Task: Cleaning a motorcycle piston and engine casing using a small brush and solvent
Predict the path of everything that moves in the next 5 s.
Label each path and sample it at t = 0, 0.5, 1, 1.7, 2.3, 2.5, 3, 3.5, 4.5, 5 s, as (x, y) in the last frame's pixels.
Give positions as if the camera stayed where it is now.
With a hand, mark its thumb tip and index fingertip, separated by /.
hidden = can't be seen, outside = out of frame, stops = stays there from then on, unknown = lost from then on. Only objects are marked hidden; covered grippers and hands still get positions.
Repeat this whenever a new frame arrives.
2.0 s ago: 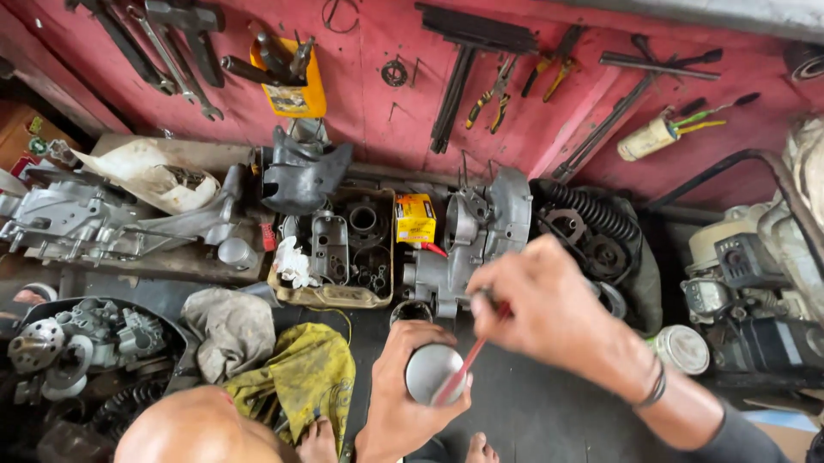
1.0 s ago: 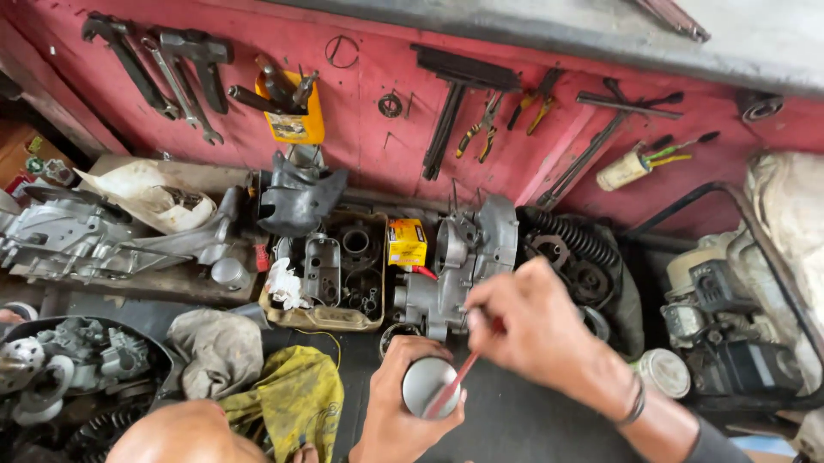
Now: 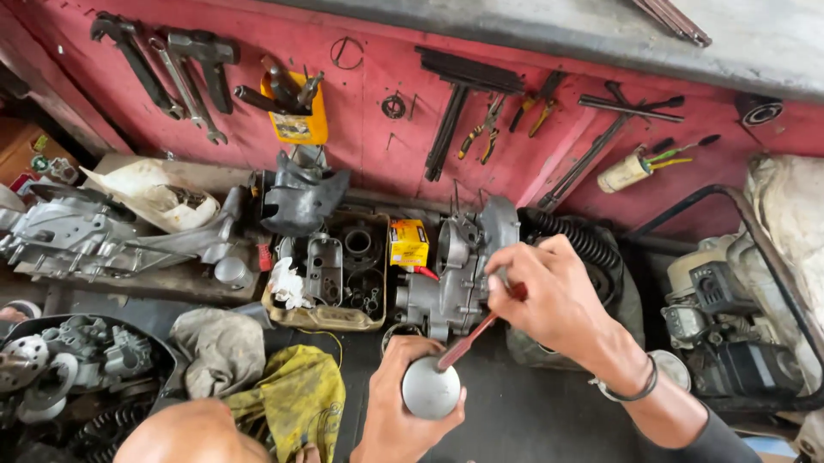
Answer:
red toothbrush: (482, 327) (468, 350) (459, 370) (471, 328) (461, 358) (476, 322) (480, 333) (464, 369) (476, 354) (477, 328)
right hand: (494, 282)/(500, 280) (479, 305)/(470, 299) (464, 327)/(461, 317) (478, 284)/(473, 279) (468, 311)/(463, 303) (485, 276)/(480, 264) (490, 291)/(516, 298) (465, 324)/(465, 320) (487, 309)/(478, 298) (488, 284)/(482, 276)

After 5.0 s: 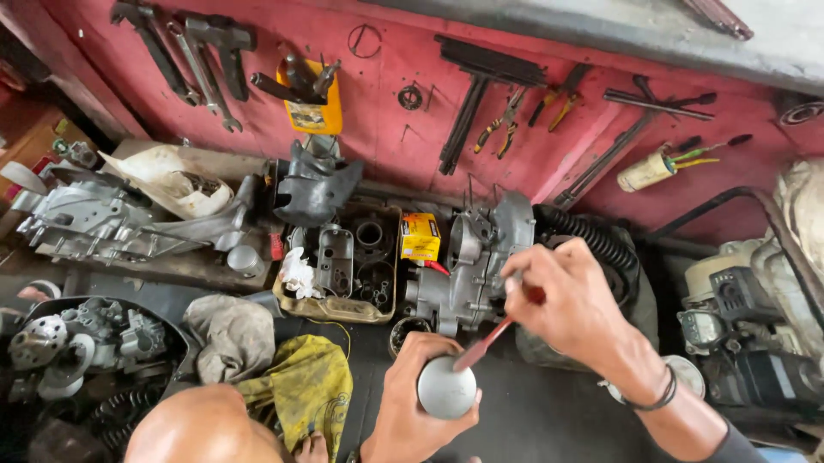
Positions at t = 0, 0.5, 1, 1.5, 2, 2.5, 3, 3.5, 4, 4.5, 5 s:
red toothbrush: (500, 328) (495, 329) (485, 358) (474, 374) (474, 367) (486, 346) (489, 322) (476, 335) (475, 361) (467, 382) (478, 355)
right hand: (513, 283)/(507, 275) (509, 283)/(501, 272) (498, 313)/(490, 299) (483, 328)/(480, 318) (484, 320)/(475, 312) (497, 298)/(490, 291) (501, 281)/(496, 265) (484, 291)/(480, 282) (481, 317)/(475, 304) (474, 336)/(473, 324) (489, 307)/(481, 296)

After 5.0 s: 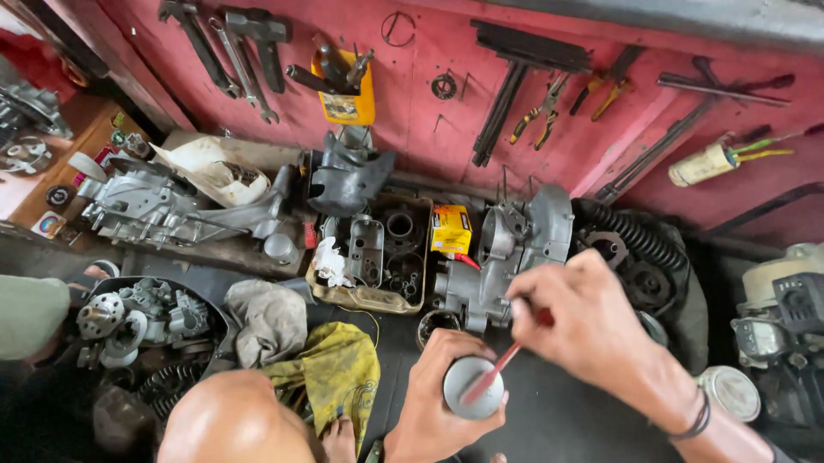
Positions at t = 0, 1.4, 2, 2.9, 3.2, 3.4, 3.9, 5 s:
silver motorcycle piston: (472, 387) (475, 379) (518, 354) (479, 367) (474, 364) (469, 350) (473, 351) (484, 368)
red toothbrush: (507, 356) (501, 361) (551, 334) (517, 330) (522, 318) (525, 290) (510, 312) (533, 315)
left hand: (501, 401)/(489, 357) (503, 392)/(491, 347) (552, 376)/(537, 322) (511, 378)/(489, 333) (505, 371)/(486, 334) (502, 359)/(479, 321) (504, 358)/(484, 321) (514, 372)/(495, 331)
right hand: (521, 307)/(513, 296) (513, 315)/(512, 306) (567, 286)/(587, 294) (531, 285)/(526, 269) (540, 270)/(536, 265) (532, 260)/(531, 257) (517, 279)/(519, 276) (537, 280)/(534, 264)

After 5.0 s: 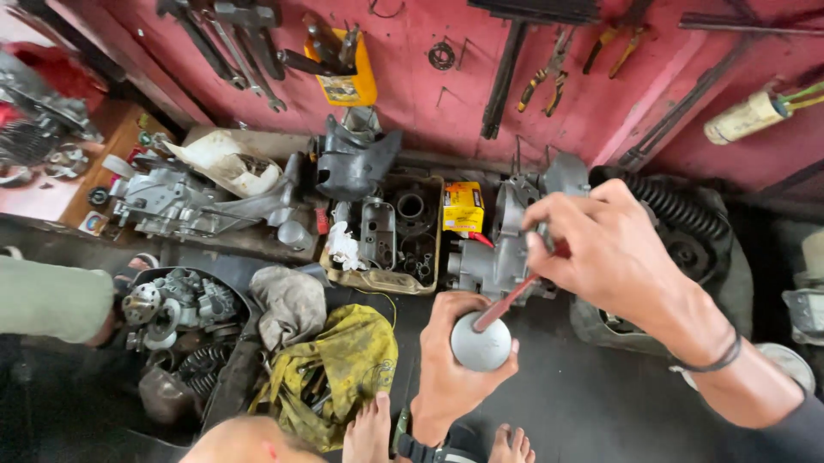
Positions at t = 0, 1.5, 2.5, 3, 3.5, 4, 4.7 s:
red toothbrush: (521, 287) (510, 322) (543, 295) (550, 288) (535, 311) (512, 335) (539, 293)
left hand: (512, 344)/(490, 305) (515, 344)/(492, 302) (517, 344)/(496, 305) (522, 347)/(501, 307) (522, 351)/(501, 309) stops
right hand: (526, 251)/(521, 234) (529, 267)/(520, 255) (554, 257)/(552, 244) (559, 258)/(554, 250) (546, 268)/(543, 255) (531, 280)/(526, 270) (549, 251)/(546, 237)

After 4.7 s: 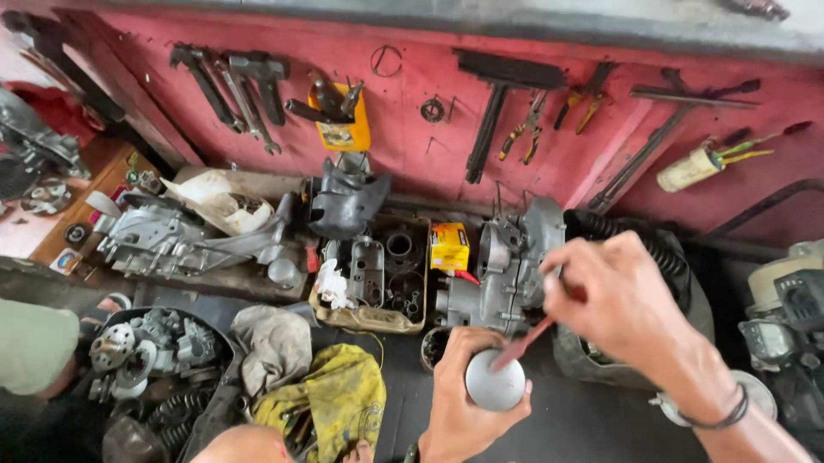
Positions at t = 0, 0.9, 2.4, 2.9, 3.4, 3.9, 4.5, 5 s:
silver motorcycle piston: (494, 379) (507, 391) (501, 383) (502, 387) (497, 386) (497, 383) (485, 378) (406, 370)
red toothbrush: (538, 329) (536, 370) (514, 358) (525, 368) (534, 366) (544, 366) (479, 379) (439, 392)
left hand: (527, 391)/(508, 347) (538, 403)/(521, 361) (528, 397)/(511, 349) (530, 400)/(512, 354) (526, 397)/(510, 353) (528, 397)/(509, 351) (518, 393)/(493, 343) (445, 359)/(407, 333)
right hand: (546, 290)/(543, 277) (552, 316)/(557, 313) (524, 313)/(518, 300) (531, 319)/(524, 308) (542, 321)/(534, 309) (552, 320)/(547, 308) (493, 296)/(485, 295) unknown

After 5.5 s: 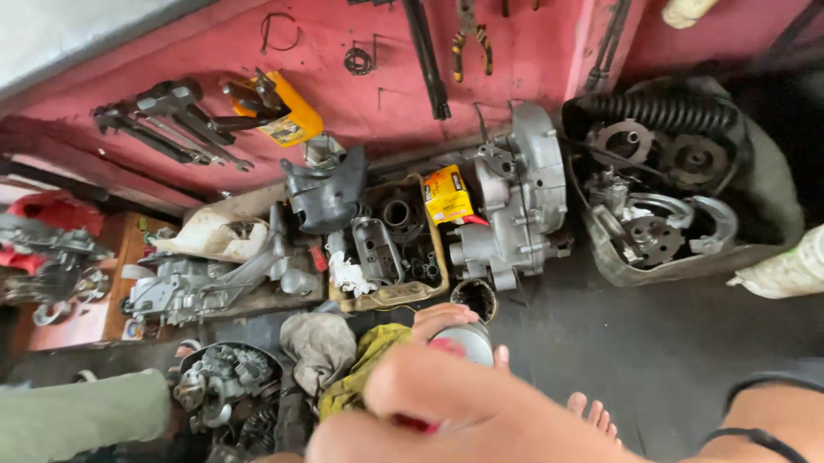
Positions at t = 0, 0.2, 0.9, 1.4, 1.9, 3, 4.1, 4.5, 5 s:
silver motorcycle piston: (463, 347) (489, 355) (513, 368) (505, 365) (511, 368) (510, 374) (517, 371) (517, 368) (517, 375)
red toothbrush: (431, 386) (555, 398) (541, 371) (545, 364) (553, 369) (554, 356) (584, 317) (551, 356) (544, 367)
left hand: (494, 352)/(455, 317) (530, 361)/(501, 319) (544, 387)/(525, 335) (541, 379)/(517, 332) (548, 388)/(524, 334) (544, 385)/(526, 342) (547, 382)/(529, 340) (548, 383)/(532, 335) (550, 392)/(533, 338)
right hand: (506, 353)/(559, 352) (559, 314)/(550, 297) (549, 327)/(542, 312) (553, 320)/(545, 307) (563, 325)/(559, 312) (573, 306)/(564, 298) (608, 276)/(604, 261) (560, 318)/(553, 301) (553, 322)/(546, 307)

